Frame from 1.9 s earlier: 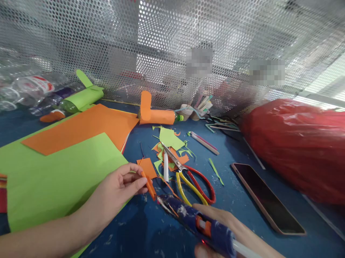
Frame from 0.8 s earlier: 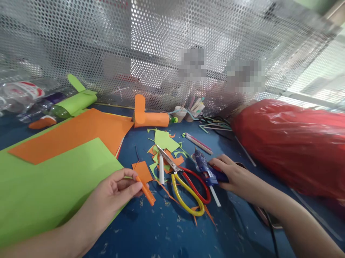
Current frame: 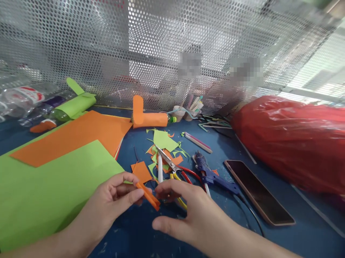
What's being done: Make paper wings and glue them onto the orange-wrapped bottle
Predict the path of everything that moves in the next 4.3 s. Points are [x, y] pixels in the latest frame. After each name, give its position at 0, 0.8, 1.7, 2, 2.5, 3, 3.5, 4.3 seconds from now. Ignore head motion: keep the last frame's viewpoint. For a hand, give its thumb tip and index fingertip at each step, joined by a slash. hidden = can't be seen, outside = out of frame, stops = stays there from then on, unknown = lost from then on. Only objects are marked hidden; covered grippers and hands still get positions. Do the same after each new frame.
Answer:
narrow folded orange paper strip: [148, 195] [150, 198] [153, 210] [151, 213] [149, 219] [152, 211] [152, 205] [149, 216]
left hand: [144, 188]/[139, 185] [148, 196]/[142, 193] [147, 211]/[146, 209] [146, 213]/[147, 212] [147, 219]/[149, 228] [144, 210]/[146, 221] [139, 204]/[142, 210] [144, 216]/[147, 225]
right hand: [150, 227]/[155, 200] [163, 204]/[159, 206] [159, 214]/[156, 213] [162, 210]/[155, 215] [159, 219]/[153, 224] [162, 214]/[157, 213] [163, 205]/[160, 204] [165, 221]/[152, 221]

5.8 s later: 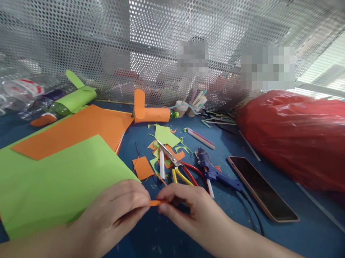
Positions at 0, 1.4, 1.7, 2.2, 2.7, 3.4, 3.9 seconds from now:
narrow folded orange paper strip: [153, 204] [154, 217] [155, 215] [155, 210] [158, 195] [158, 190] [168, 167]
left hand: [143, 203]/[147, 216] [146, 223]/[154, 218] [149, 218]/[157, 217] [143, 204]/[149, 215] [141, 191]/[148, 191] [143, 188]/[148, 190] [144, 195]/[150, 187]
right hand: [161, 202]/[156, 204] [152, 227]/[160, 224] [151, 228]/[160, 221] [162, 222]/[156, 220] [170, 210]/[154, 198] [168, 194]/[162, 196] [177, 171]/[170, 172]

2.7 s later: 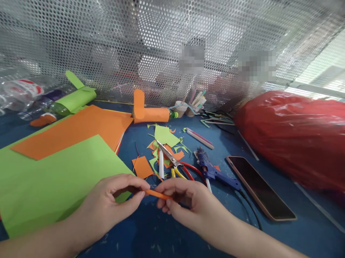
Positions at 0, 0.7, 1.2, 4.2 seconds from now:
narrow folded orange paper strip: [158, 195] [158, 190] [167, 167] [157, 173]
right hand: [169, 209]/[153, 196] [167, 193]/[161, 194] [176, 171]/[169, 172] unknown

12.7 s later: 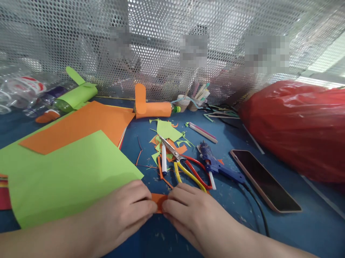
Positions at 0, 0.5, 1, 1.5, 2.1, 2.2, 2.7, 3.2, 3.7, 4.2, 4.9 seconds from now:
left hand: [150, 210]/[148, 224] [153, 206]/[153, 218] [152, 208]/[154, 217] [150, 207]/[150, 221] [154, 209]/[155, 218] [155, 209]/[156, 216] [148, 208]/[151, 220] [154, 208]/[158, 218] [152, 210]/[156, 216] [154, 206]/[157, 216] [152, 207]/[159, 211]
right hand: [167, 211]/[168, 222] [170, 213]/[168, 217] [171, 208]/[171, 216] [172, 210]/[171, 217] [169, 216]/[167, 219] [169, 216]/[170, 221] stops

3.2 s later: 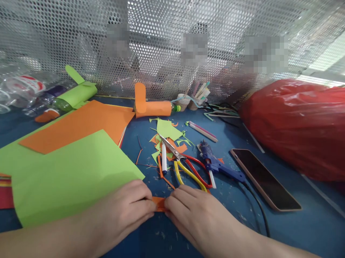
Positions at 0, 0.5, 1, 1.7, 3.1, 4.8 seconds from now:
left hand: [154, 207]/[159, 217] [153, 209]/[156, 215] [155, 205]/[157, 215] [152, 206]/[160, 209] [153, 198]/[158, 206] unknown

